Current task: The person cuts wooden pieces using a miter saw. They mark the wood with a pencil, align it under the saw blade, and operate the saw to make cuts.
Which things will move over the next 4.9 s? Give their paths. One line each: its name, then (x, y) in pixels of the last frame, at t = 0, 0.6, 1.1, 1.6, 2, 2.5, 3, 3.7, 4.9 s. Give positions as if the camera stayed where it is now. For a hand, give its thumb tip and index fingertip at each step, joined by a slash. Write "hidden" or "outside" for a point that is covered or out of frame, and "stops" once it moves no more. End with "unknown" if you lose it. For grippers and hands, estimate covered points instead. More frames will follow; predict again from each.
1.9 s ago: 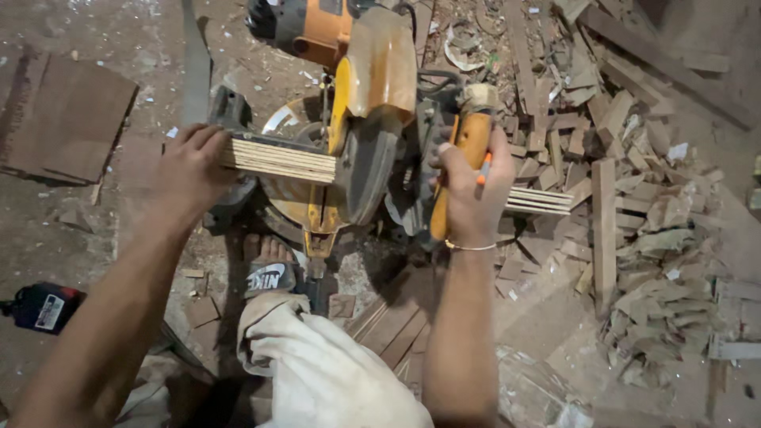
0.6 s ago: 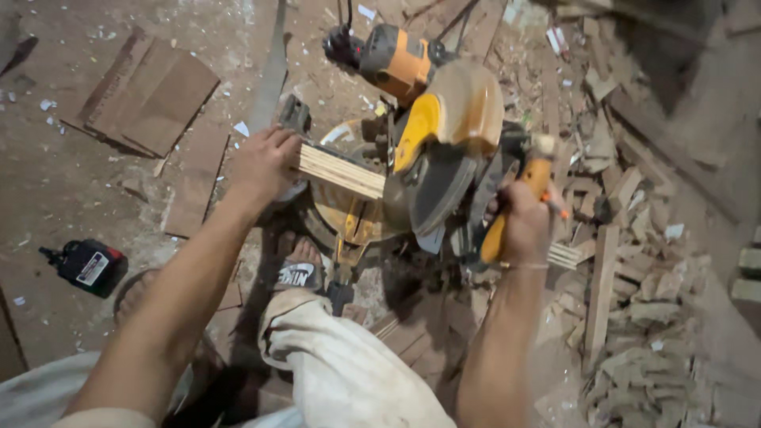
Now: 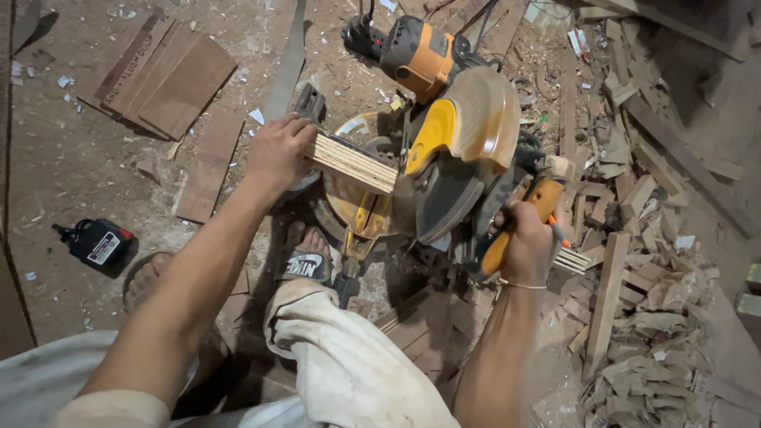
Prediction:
yellow miter saw: (458, 152) (457, 152) (459, 152) (460, 149) (461, 150) (458, 152) (454, 156) (454, 158) (447, 164)
orange pencil: (559, 233) (556, 238) (560, 238) (559, 236) (556, 239) (552, 242) (546, 249) (539, 250) (527, 264)
left hand: (307, 156)/(312, 132) (310, 156)/(314, 129) (312, 153)/(311, 125) (307, 169)/(319, 124) (311, 157)/(315, 134) (316, 154)/(320, 133) (320, 150)/(322, 129) stops
right hand: (518, 201)/(518, 198) (515, 204)/(519, 198) (518, 204)/(521, 199) (517, 206)/(518, 200) (517, 206)/(521, 200) (515, 209)/(522, 201) (508, 210)/(513, 210) (507, 208)/(511, 208) (502, 217)/(501, 219)

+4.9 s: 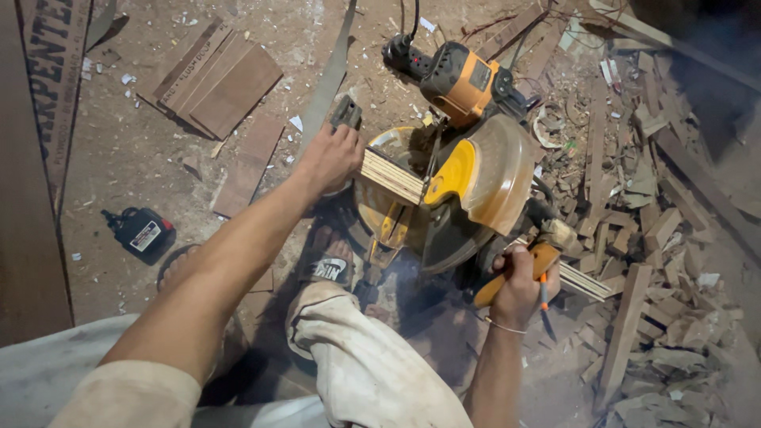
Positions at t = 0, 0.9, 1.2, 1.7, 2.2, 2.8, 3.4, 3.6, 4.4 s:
yellow miter saw: (470, 188) (466, 189) (463, 189) (460, 190) (459, 194) (455, 196) stops
orange pencil: (543, 297) (532, 297) (528, 297) (521, 300) (516, 302) (509, 304) (505, 307) (504, 307) (496, 309)
right hand: (522, 246)/(520, 248) (511, 250)/(521, 248) (508, 251)/(517, 245) (504, 255)/(515, 250) (498, 259)/(511, 252) (494, 265)/(508, 255) (491, 265)/(494, 262) (491, 266)/(495, 262) (482, 269)/(486, 264)

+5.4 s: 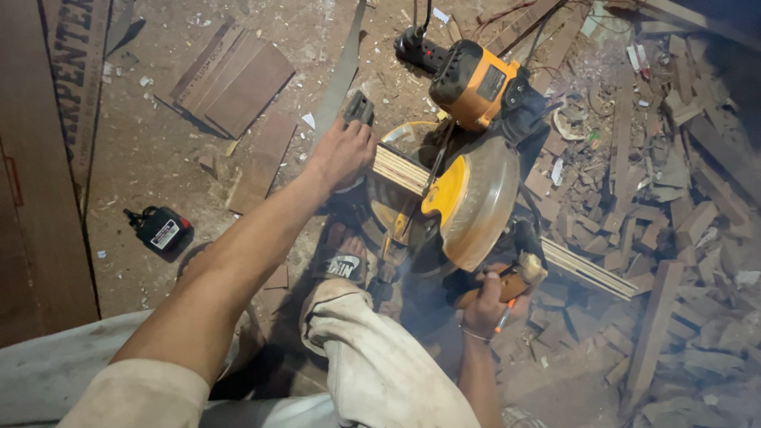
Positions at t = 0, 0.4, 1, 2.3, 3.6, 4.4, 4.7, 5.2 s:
yellow miter saw: (464, 200) (468, 189) (481, 223) (543, 190) (538, 151) (558, 167) (553, 170) (558, 186)
bundle of long plywood strips: (423, 182) (436, 170) (451, 266) (558, 394) stops
stack of short plywood pieces: hidden hidden hidden (411, 192) (239, 118) outside outside outside
orange pencil: (503, 319) (504, 309) hidden hidden hidden (708, 203) (697, 219) (706, 231)
left hand: (359, 149)/(363, 135) (362, 136)/(363, 126) (379, 169)/(380, 160) (372, 186)/(400, 160) (214, 137)/(245, 142) outside outside (293, 186)/(274, 161)
right hand: (493, 273)/(498, 270) (496, 268)/(507, 263) (505, 202)/(509, 198) (649, 206)/(629, 221) (644, 161)/(657, 173) (681, 184)/(671, 195) (674, 190)/(663, 201) (688, 191)/(685, 196)

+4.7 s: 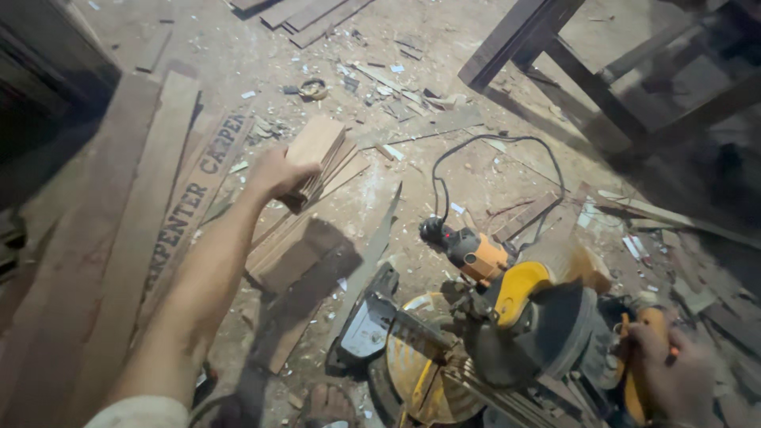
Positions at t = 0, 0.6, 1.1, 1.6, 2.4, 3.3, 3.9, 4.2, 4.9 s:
yellow miter saw: (535, 315) (542, 328) (508, 310) stops
bundle of long plywood strips: (499, 402) (499, 402) (499, 402) outside outside (423, 425) outside outside (433, 407)
stack of short plywood pieces: (319, 155) (293, 208) stops
short plywood piece: hidden (317, 325) (254, 336) (250, 354) (255, 333) (331, 404) hidden hidden hidden
orange pencil: (672, 351) (684, 361) hidden hidden outside (387, 382) (388, 381) (379, 373) (382, 368)
left hand: (315, 173)/(295, 163) (321, 345)/(307, 324) (265, 356)/(251, 349) (258, 366)/(250, 366) (270, 362)/(245, 332) (308, 404)/(315, 394) (330, 384)/(346, 363) (337, 388)/(354, 365) (343, 326)/(342, 314)
right hand: (637, 325)/(639, 339) (647, 324)/(653, 332) (610, 349)/(625, 343) (494, 416)/(521, 380) outside/(432, 408) (369, 395)/(380, 364) (372, 392)/(379, 359) (365, 399)/(376, 366) (378, 380)/(380, 343)

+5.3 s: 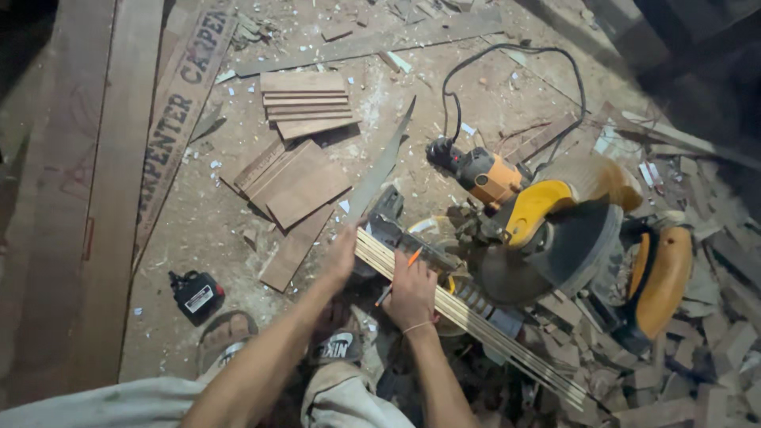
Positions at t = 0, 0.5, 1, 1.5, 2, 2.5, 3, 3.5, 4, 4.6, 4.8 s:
bundle of long plywood strips: (464, 316) (467, 321) (455, 315) (469, 305) (467, 300) (463, 301) (473, 310) (477, 308) (484, 304) (475, 306) (474, 311)
narrow plywood plank: (295, 247) (295, 247) (295, 247) (295, 247) (295, 247) (295, 247) (295, 247) (295, 247) (308, 281) (349, 274) (347, 281)
orange pencil: (400, 276) (398, 279) (400, 340) (428, 339) (434, 344) (453, 351) (412, 340) (406, 286) (409, 280) (402, 278) (399, 283)
left hand: (349, 230)/(362, 224) (368, 241)/(362, 227) (369, 246)/(362, 235) (387, 251)/(370, 236) (388, 241)/(368, 235) (386, 241)/(369, 235) (393, 245)/(371, 237) (274, 274)/(256, 261) (302, 306)/(307, 266) (347, 295)/(357, 247) (349, 294)/(362, 243)
right hand: (392, 290)/(400, 252) (380, 282)/(397, 244) (396, 321)/(406, 307) (427, 312)/(431, 301) (429, 315)/(431, 297) (440, 325)/(435, 307) (400, 316)/(403, 303) (399, 277)/(401, 258) (400, 274)/(397, 255) (396, 285)/(391, 255) (386, 278)/(389, 255)

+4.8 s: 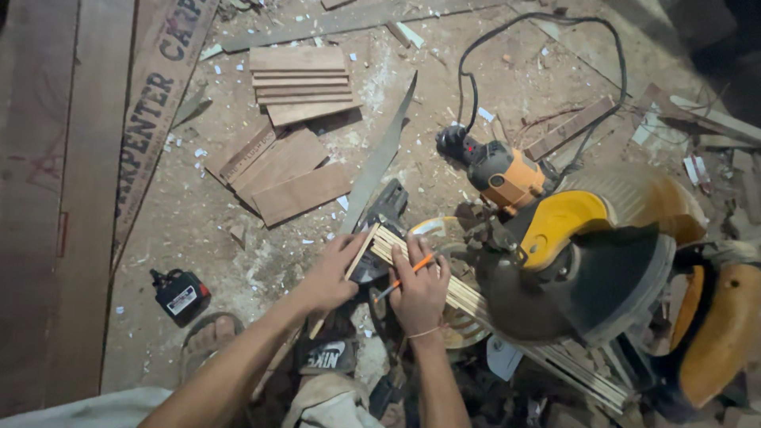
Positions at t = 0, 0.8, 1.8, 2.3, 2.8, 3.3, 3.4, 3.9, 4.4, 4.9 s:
bundle of long plywood strips: (487, 311) (485, 318) (484, 302) (484, 314) (484, 319) (486, 317) (485, 306) (463, 304) (456, 303) (479, 320)
narrow plywood plank: (348, 273) (349, 280) (356, 252) (358, 251) hidden hidden hidden (284, 267) (257, 266) (257, 266)
orange pencil: (407, 276) (402, 277) (412, 259) (405, 272) (411, 270) (410, 272) (408, 268) (410, 276) stops
left hand: (351, 284)/(368, 229) (350, 282)/(370, 234) (360, 268)/(372, 231) (368, 265)/(370, 240) (368, 262)/(372, 234) (370, 257)/(374, 233) (368, 260)/(371, 241) (295, 264)/(289, 236) (341, 267)/(341, 228) (385, 264)/(393, 242)

